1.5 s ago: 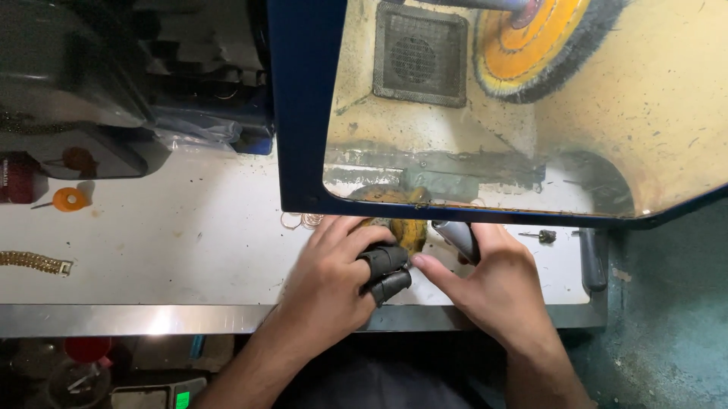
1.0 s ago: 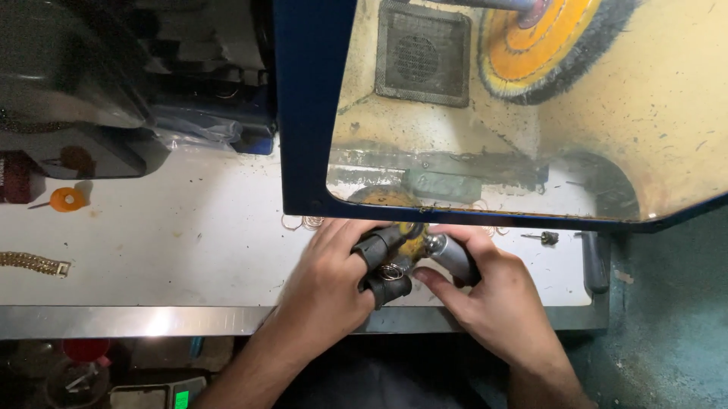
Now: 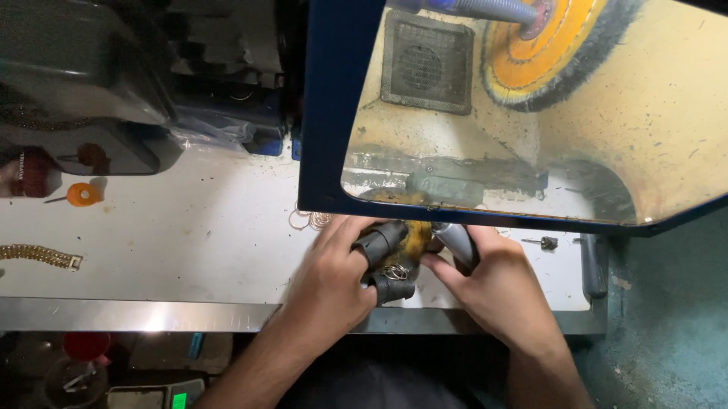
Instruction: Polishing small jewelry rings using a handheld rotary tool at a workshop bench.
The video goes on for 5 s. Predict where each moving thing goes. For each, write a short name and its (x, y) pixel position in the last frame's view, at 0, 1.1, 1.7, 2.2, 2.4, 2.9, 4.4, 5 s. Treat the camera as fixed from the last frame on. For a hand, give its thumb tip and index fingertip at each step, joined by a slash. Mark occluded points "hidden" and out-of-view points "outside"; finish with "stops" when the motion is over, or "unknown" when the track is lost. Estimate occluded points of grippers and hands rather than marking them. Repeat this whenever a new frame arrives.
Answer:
grey handheld rotary tool: (457, 243) (514, 283) (538, 242) (512, 263) (452, 261) (441, 253) (472, 273) (455, 274)
small thin metal ring: hidden hidden hidden (465, 261) (413, 264) hidden hidden (410, 269)
left hand: (362, 275)/(373, 249) (317, 251)/(320, 209) (383, 303)/(373, 256) (381, 298)/(373, 253) (394, 301)/(381, 246) (372, 286)/(385, 257) (406, 269)/(406, 251) (388, 266)/(402, 252)
right hand: (425, 262)/(447, 241) (485, 289)/(503, 259) (514, 239)/(538, 215) (472, 266)/(483, 239) (423, 268)/(430, 239) (411, 262)/(421, 227) (460, 278)/(470, 253) (431, 279)/(441, 254)

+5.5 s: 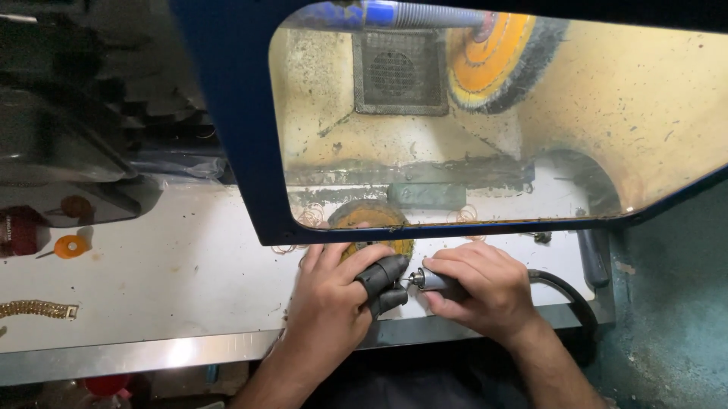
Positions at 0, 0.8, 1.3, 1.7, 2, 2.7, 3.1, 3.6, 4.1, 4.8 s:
grey handheld rotary tool: (441, 283) (442, 279) (442, 282) (442, 281) (443, 280) (529, 244) (503, 235) (519, 239) (414, 253) (469, 258)
left hand: (363, 288)/(387, 272) (385, 282)/(397, 260) (391, 282)/(395, 264) (377, 282)/(396, 262) (396, 281)/(398, 259) (319, 268)/(270, 264) (312, 265)/(278, 241) (317, 273)/(286, 231) (340, 312)/(343, 260) (372, 290)/(388, 263)
right hand: (422, 288)/(428, 264) (424, 286)/(430, 261) (423, 286)/(429, 264) (423, 285)/(430, 263) (425, 285)/(431, 260) (498, 241)/(520, 216) (477, 231)/(489, 198) (484, 239)/(499, 203) (390, 272)/(403, 238) (446, 268)/(473, 239)

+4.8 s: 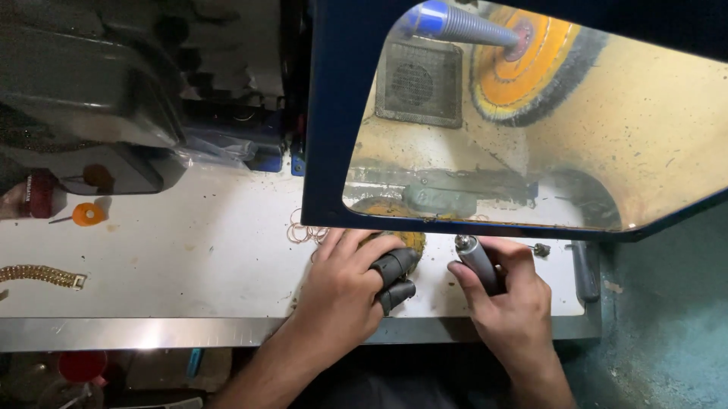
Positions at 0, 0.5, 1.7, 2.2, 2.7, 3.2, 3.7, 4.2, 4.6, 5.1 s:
grey handheld rotary tool: (478, 262) (451, 284) (447, 283) (449, 283) (451, 282) (450, 282) (446, 281) (531, 268) (515, 255) (511, 251)
left hand: (384, 286)/(402, 260) (374, 287)/(398, 270) (395, 283)/(406, 268) (388, 284)/(402, 271) (390, 283)/(403, 268) (383, 281)/(402, 270) (385, 284)/(405, 269) (407, 291)/(403, 272) (313, 261)/(291, 226) (311, 261)/(283, 217)
right hand: (455, 270)/(483, 245) (432, 292)/(443, 265) (429, 286)/(436, 265) (429, 285)/(438, 264) (432, 289)/(438, 264) (432, 289)/(439, 264) (430, 287)/(437, 264) (508, 260)/(533, 244) (489, 251)/(513, 244) (489, 247)/(506, 225)

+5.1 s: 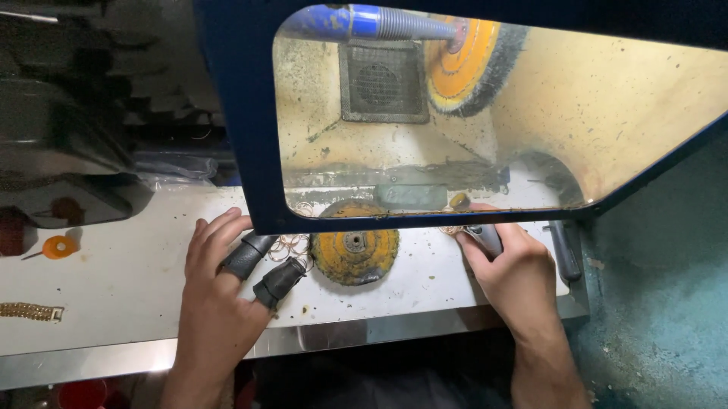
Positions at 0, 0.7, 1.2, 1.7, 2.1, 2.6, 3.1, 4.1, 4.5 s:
grey handheld rotary tool: (485, 237) (499, 233) (392, 262) (420, 242) (441, 252) (426, 275) stops
small thin metal ring: hidden hidden (364, 276) (370, 275) (376, 275) (383, 274) stops
left hand: (285, 268)/(252, 228) (282, 274)/(263, 246) (336, 308)/(328, 272) (360, 284)/(374, 255) (368, 281)/(371, 258) (351, 286)/(369, 266) (352, 286)/(369, 265) (346, 285)/(371, 263) (368, 278)/(376, 259)
right hand: (463, 236)/(477, 213) (473, 235)/(486, 205) (379, 275)/(385, 261) (394, 269)/(419, 230) (416, 259)/(443, 237) (405, 285)/(414, 257) stops

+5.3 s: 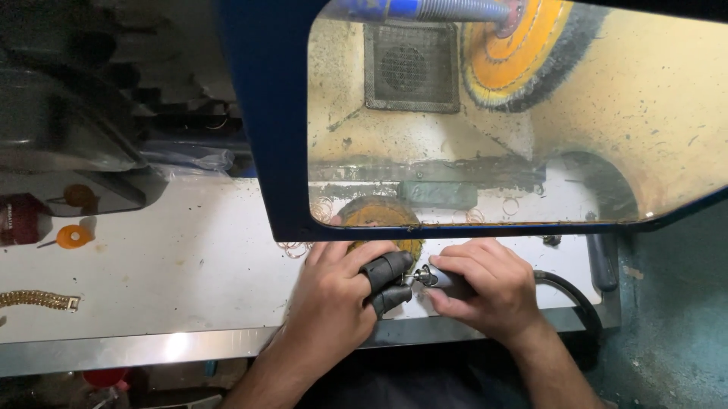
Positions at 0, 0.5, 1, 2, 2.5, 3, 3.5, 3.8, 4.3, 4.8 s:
grey handheld rotary tool: (447, 279) (449, 281) (466, 279) (521, 243) (451, 266) (443, 256) (424, 251) (441, 237) (451, 241) (466, 284)
small thin metal ring: hidden hidden hidden hidden (407, 261) (406, 258) hidden hidden hidden (399, 279)
left hand: (367, 286)/(396, 263) (382, 285)/(398, 263) (383, 287)/(389, 266) (306, 269)/(276, 240) (301, 271)/(281, 251) (303, 270)/(278, 239) (300, 271)/(278, 241) (348, 314)/(329, 264) (377, 287)/(396, 257) (392, 287)/(396, 258)
right hand: (424, 288)/(434, 262) (426, 288)/(435, 262) (448, 287)/(460, 259) (486, 244)/(502, 219) (437, 274)/(434, 240) (422, 266)/(426, 248) (402, 263)/(422, 246) (401, 268)/(431, 221) (421, 264)/(454, 218) (449, 291)/(458, 265)

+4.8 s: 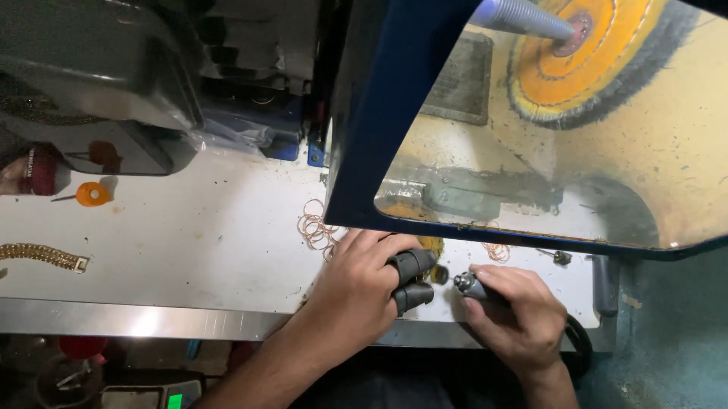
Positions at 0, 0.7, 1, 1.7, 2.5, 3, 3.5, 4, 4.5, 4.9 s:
grey handheld rotary tool: (483, 291) (466, 284) (466, 284) (467, 283) (466, 284) (466, 283) (464, 283) (547, 286) (555, 272) (543, 259)
left hand: (410, 285)/(419, 257) (393, 282)/(419, 262) (385, 284)/(418, 262) (400, 287)/(418, 263) (389, 290)/(409, 269) (401, 287)/(417, 263) (392, 286)/(417, 263) (423, 291)/(416, 256) (353, 274)/(327, 232) (342, 268)/(316, 222)
right hand: (465, 296)/(478, 271) (443, 292)/(455, 267) (442, 291)/(454, 267) (444, 292)/(457, 267) (441, 289)/(453, 265) (443, 291)/(457, 267) (439, 291)/(455, 268) (524, 274)/(555, 265) (519, 264)/(548, 258) (515, 251)/(538, 229)

